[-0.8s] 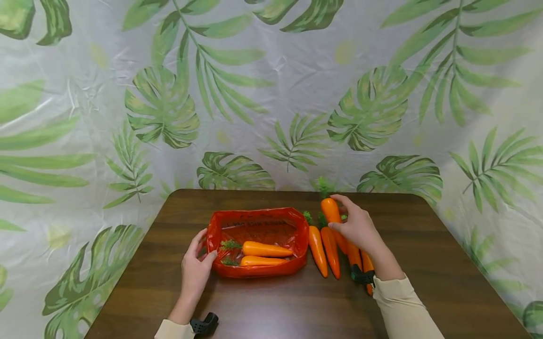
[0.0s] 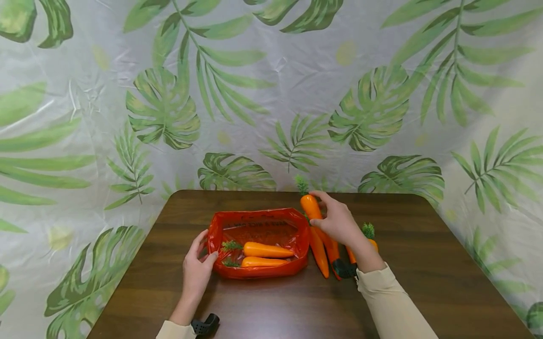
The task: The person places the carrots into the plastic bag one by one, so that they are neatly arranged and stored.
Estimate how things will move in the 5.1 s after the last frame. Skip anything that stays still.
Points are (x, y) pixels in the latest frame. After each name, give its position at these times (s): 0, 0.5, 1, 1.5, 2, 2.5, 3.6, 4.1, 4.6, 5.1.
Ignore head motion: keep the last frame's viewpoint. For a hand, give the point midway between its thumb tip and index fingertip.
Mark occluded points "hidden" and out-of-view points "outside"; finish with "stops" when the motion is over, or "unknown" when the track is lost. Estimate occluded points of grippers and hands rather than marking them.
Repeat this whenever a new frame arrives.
orange carrot with green top: (315, 217) (298, 216) (282, 213) (271, 217) (266, 223) (264, 233) (262, 239) (267, 239) stops
right hand: (312, 206) (293, 207) (279, 208) (268, 214) (263, 221) (262, 229) (260, 236) (261, 230) (263, 221) (277, 213)

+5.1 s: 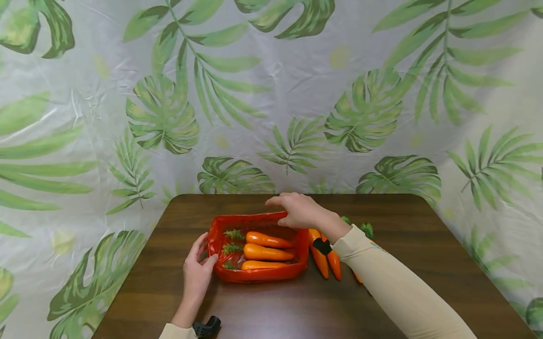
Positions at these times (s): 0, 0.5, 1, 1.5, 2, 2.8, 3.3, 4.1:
orange carrot with green top: (368, 250) (368, 250) (368, 250) (368, 250) (368, 250) (368, 250) (366, 262) (368, 261)
right hand: (275, 214) (297, 210) (327, 214) (348, 222) (362, 233) (365, 246) stops

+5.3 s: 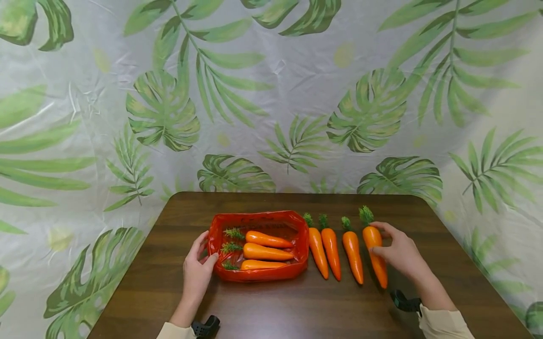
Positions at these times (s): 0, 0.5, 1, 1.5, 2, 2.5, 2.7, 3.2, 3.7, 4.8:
orange carrot with green top: (376, 252) (371, 246) (365, 240) (356, 236) (343, 231) (329, 224) (324, 222) (310, 217) (295, 214) (269, 216)
right hand: (371, 235) (367, 229) (360, 225) (351, 222) (338, 218) (324, 211) (319, 209) (304, 204) (289, 203) (263, 215)

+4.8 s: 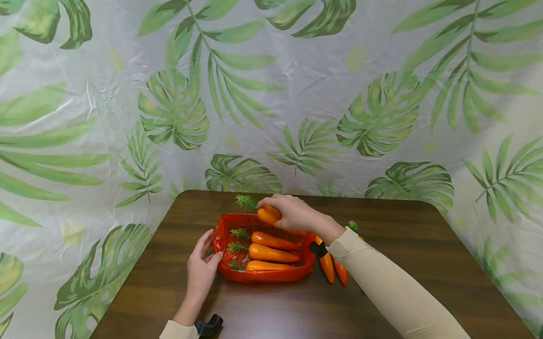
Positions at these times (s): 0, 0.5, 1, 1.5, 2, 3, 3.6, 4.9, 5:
orange carrot with green top: (276, 218) (271, 223) (271, 229) (270, 230) (269, 232) (275, 232) stops
right hand: (270, 216) (267, 222) (269, 227) (267, 228) (265, 229) (272, 215) (289, 212) (347, 221) (350, 222)

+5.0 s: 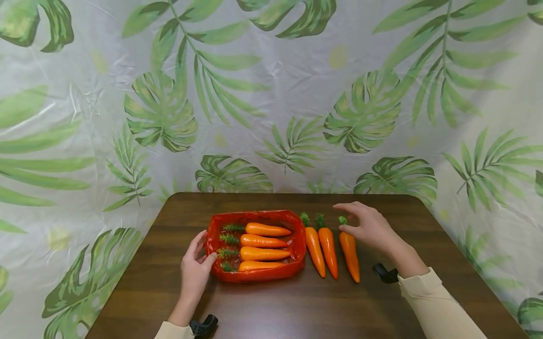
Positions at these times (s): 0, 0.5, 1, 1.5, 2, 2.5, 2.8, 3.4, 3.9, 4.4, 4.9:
orange carrot with green top: (350, 254) (350, 254) (350, 254) (345, 251) (347, 250) (349, 251) (351, 250) (351, 245) (347, 236) (337, 228) (325, 219)
right hand: (338, 217) (350, 225) (349, 233) (346, 237) (344, 238) (346, 237) (349, 235) (349, 228) (344, 220) (334, 213) (321, 207)

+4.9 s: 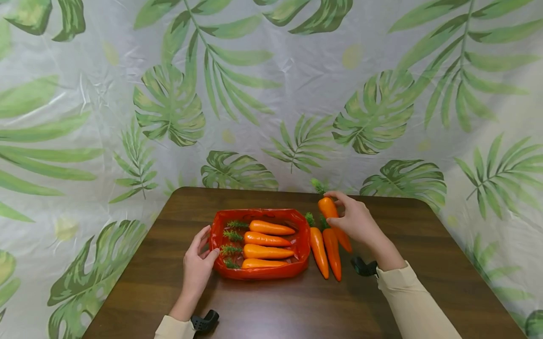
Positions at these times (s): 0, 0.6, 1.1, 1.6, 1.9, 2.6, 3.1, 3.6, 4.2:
orange carrot with green top: (333, 221) (312, 211) (290, 205) (276, 209) (272, 216) (267, 227) (268, 228) (278, 231) (278, 231)
right hand: (328, 207) (304, 201) (283, 199) (269, 205) (266, 214) (262, 226) (262, 227) (266, 216) (278, 205)

